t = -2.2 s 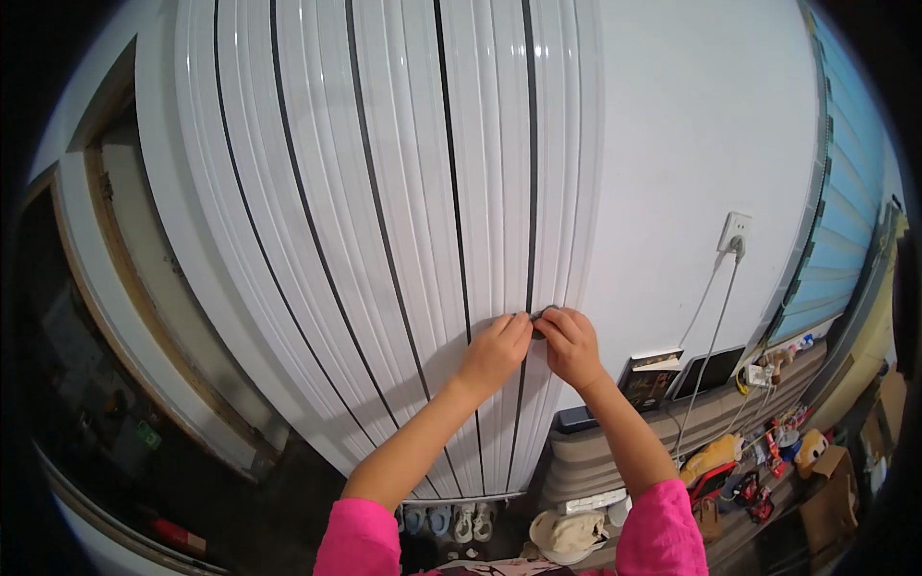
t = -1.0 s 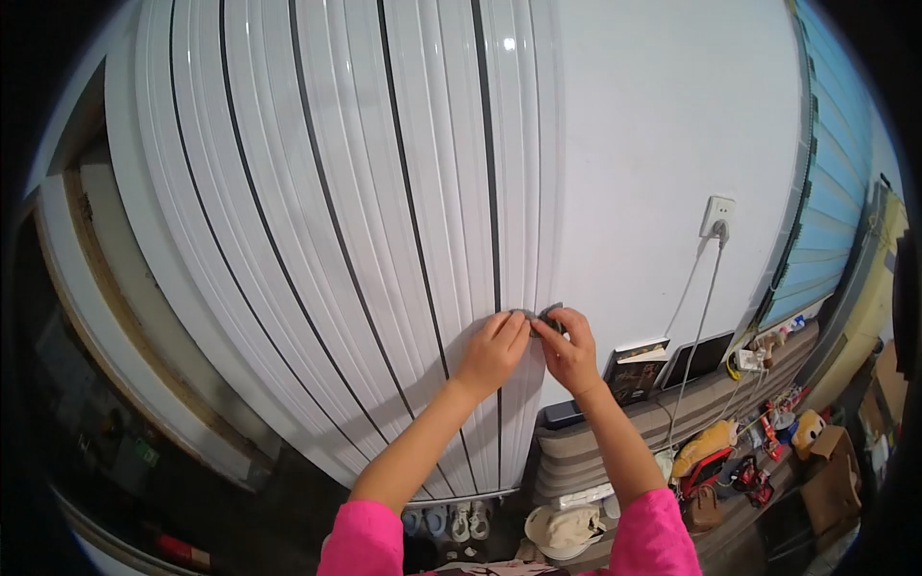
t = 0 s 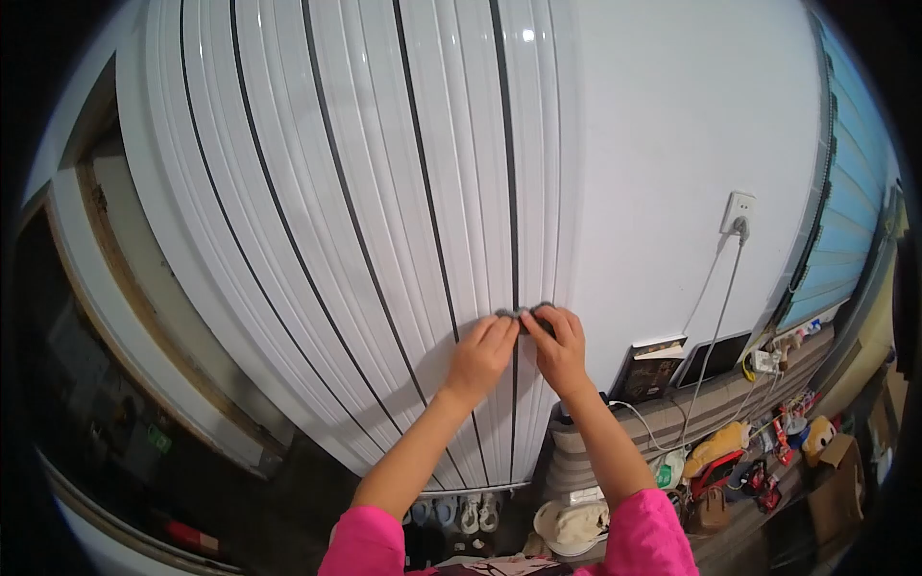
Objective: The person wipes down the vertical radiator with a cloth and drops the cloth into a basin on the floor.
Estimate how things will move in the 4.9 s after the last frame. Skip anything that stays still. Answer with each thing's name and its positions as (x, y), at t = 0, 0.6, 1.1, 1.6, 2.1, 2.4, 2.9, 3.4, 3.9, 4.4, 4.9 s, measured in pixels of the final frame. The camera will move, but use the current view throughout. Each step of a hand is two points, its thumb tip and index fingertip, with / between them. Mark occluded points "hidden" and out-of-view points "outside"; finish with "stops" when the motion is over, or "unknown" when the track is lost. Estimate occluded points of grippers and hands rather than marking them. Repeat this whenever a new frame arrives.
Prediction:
gray cleaning cloth: (521, 317) (513, 363) (485, 317) (486, 355) (466, 366) (438, 330) (448, 373) (417, 342) (413, 358) (420, 392) (380, 351)
left hand: (506, 337)/(515, 321) (503, 382)/(510, 366) (472, 338)/(476, 321) (476, 373)/(480, 359) (456, 381)/(458, 374) (428, 347)/(431, 338) (441, 390)/(444, 378) (405, 362)/(409, 348) (406, 373)/(409, 364) (409, 410)/(414, 399) (377, 366)/(377, 359)
right hand: (537, 331)/(523, 312) (531, 378)/(516, 360) (504, 331)/(488, 312) (500, 369)/(488, 356) (486, 380)/(468, 365) (458, 346)/(440, 329) (465, 386)/(450, 373) (439, 361)/(420, 342) (433, 374)/(416, 361) (433, 406)/(420, 394) (399, 368)/(383, 355)

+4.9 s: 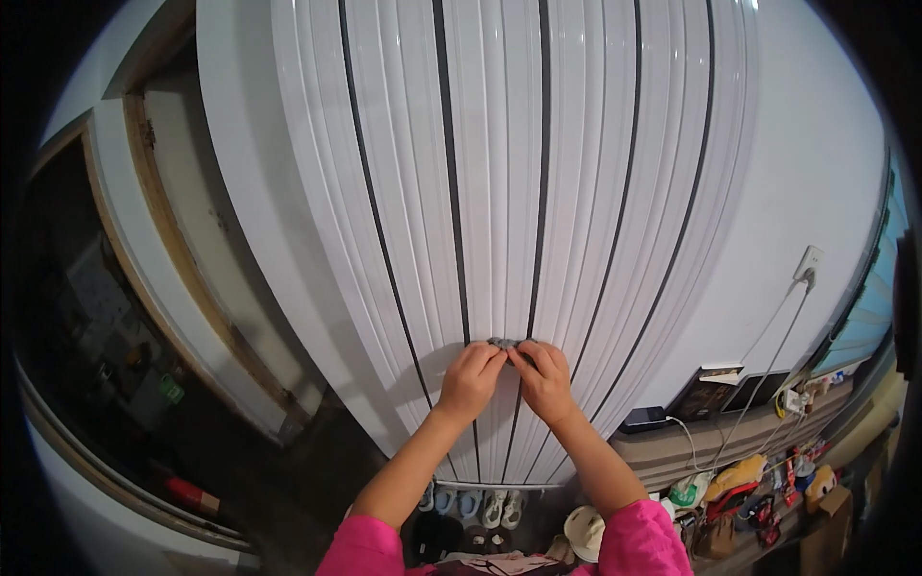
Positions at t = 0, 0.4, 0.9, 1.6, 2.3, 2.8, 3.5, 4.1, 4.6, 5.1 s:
gray cleaning cloth: (506, 344) (500, 370) (482, 329) (476, 376) (448, 334) (450, 378) (422, 332) (429, 387) (393, 332) (403, 371)
left hand: (500, 360)/(502, 353) (494, 384)/(498, 379) (469, 346)/(474, 335) (471, 390)/(475, 384) (445, 349)/(448, 342) (446, 389)/(447, 386) (418, 346)/(418, 337) (426, 399)/(426, 396) (391, 350)/(390, 340) (401, 383)/(402, 379)
right hand: (521, 364)/(510, 349) (515, 388)/(504, 372) (505, 349)/(488, 327) (490, 396)/(479, 377) (468, 354)/(452, 335) (464, 397)/(452, 381) (444, 352)/(425, 333) (444, 405)/(430, 390) (409, 354)/(397, 333) (418, 391)/(404, 372)

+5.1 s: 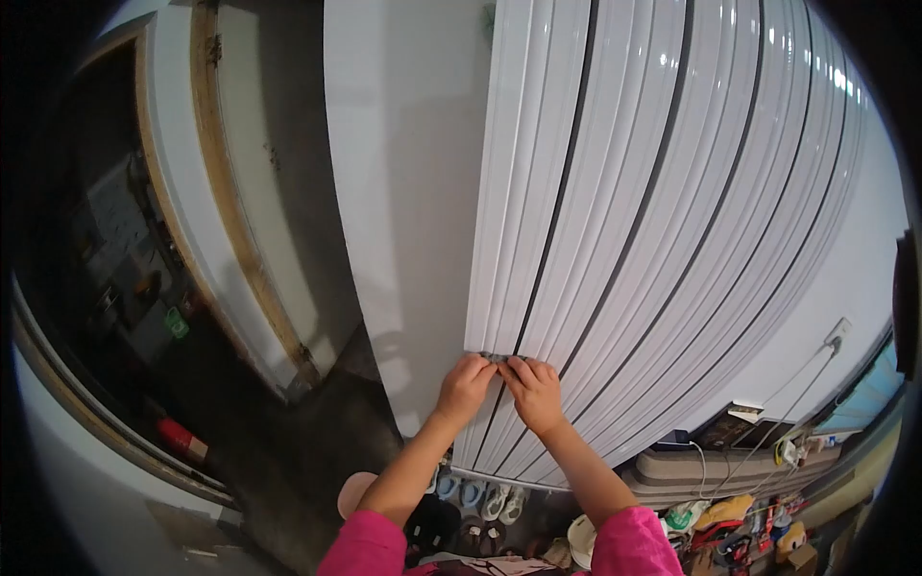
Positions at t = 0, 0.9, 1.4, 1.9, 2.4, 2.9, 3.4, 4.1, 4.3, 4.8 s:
gray cleaning cloth: (497, 360) (477, 328) (467, 385) (496, 320) (484, 370) (506, 380) (524, 372) (551, 389) (583, 365) (565, 390)
left hand: (491, 372)/(492, 368) (471, 339)/(473, 336) (461, 395)/(462, 393) (486, 334)/(487, 327) (479, 380)/(478, 378) (495, 388)/(498, 384) (516, 381)/(519, 377) (538, 397)/(541, 392) (568, 377)/(574, 369) (554, 399)/(556, 394)
right hand: (510, 383)/(501, 362) (495, 354)/(485, 333) (479, 403)/(471, 386) (516, 347)/(505, 322) (501, 395)/(489, 375) (516, 398)/(510, 383) (536, 397)/(529, 378) (560, 411)/(553, 396) (596, 390)/(592, 371) (573, 408)/(566, 393)

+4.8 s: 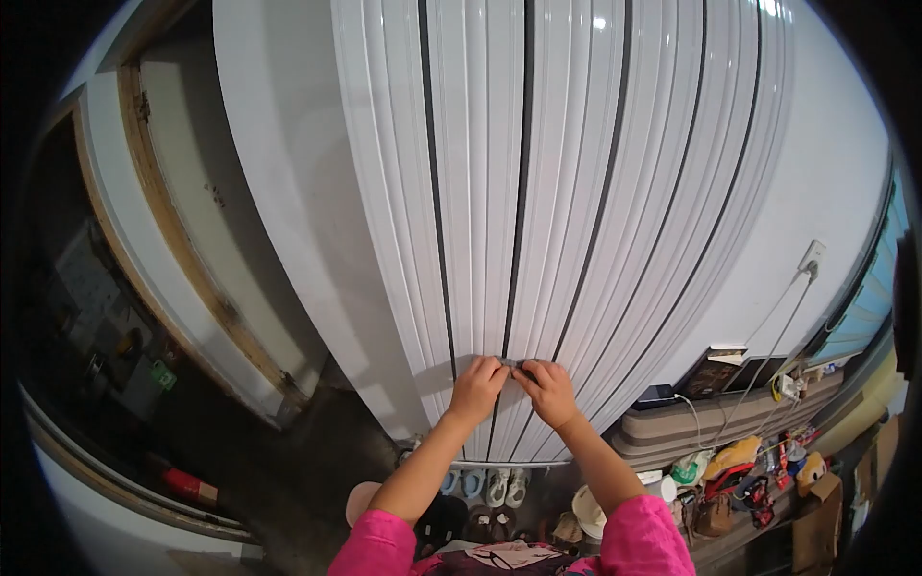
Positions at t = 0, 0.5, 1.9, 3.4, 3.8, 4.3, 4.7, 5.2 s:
gray cleaning cloth: (511, 366) (519, 383) (574, 362) (620, 343) (608, 359) (605, 381) (643, 342) (625, 371)
left hand: (502, 377)/(503, 372) (507, 394)/(509, 387) (562, 378)/(567, 365) (606, 358)/(614, 346) (600, 374)/(604, 366) (593, 394)/(595, 387) (632, 356)/(638, 344) (614, 384)/(617, 377)
right hand: (524, 383)/(513, 369) (530, 398)/(520, 382) (586, 382)/(577, 363) (632, 358)/(624, 341) (617, 374)/(611, 360) (615, 395)/(607, 382) (652, 357)/(648, 341) (632, 385)/(628, 373)

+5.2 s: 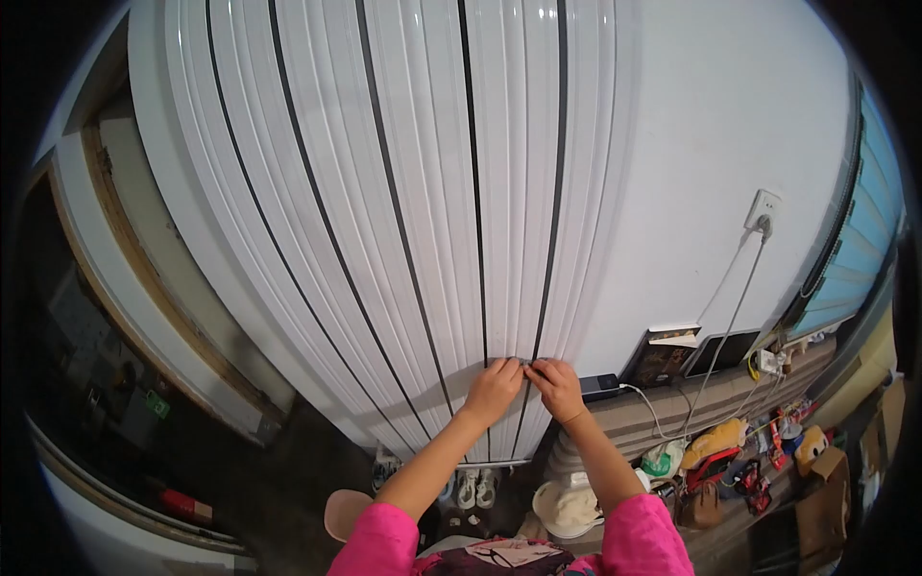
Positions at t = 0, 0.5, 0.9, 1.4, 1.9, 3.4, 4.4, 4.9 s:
gray cleaning cloth: (524, 366) (560, 334) (554, 355) (550, 384) (571, 349) (544, 386) (514, 377) (509, 368)
left hand: (513, 380)/(516, 372) (543, 357)/(549, 342) (542, 370)/(543, 367) (537, 397)/(538, 393) (555, 365)/(556, 360) (523, 395)/(523, 392) (496, 389)/(502, 378) (487, 384)/(493, 367)
right hand: (535, 380)/(526, 367) (574, 350)/(564, 334) (567, 369)/(557, 357) (565, 398)/(554, 384) (579, 367)/(570, 352) (559, 387)/(563, 382) (523, 398)/(512, 379) (510, 395)/(511, 366)

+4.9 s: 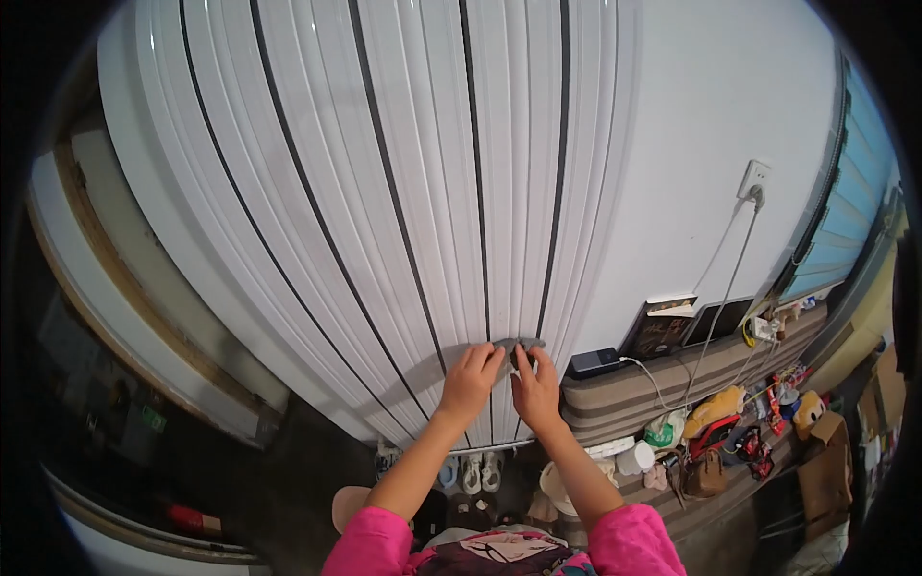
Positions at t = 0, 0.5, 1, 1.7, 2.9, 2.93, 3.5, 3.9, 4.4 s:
gray cleaning cloth: (514, 348) (492, 356) (477, 357) (464, 375) (436, 372) (436, 373) (379, 345) (389, 357) (396, 383)
left hand: (493, 366)/(499, 349) (472, 377)/(479, 359) (459, 373)/(465, 358) (450, 391)/(456, 378) (418, 386)/(421, 370) (419, 388)/(421, 371) (364, 357)/(365, 343) (379, 369)/(379, 362) (388, 394)/(389, 387)
right hand: (516, 376)/(516, 346) (500, 377)/(490, 356) (488, 384)/(482, 356) (478, 397)/(465, 375) (446, 395)/(437, 374) (447, 396)/(437, 375) (402, 376)/(387, 346) (403, 380)/(390, 360) (407, 406)/(397, 384)

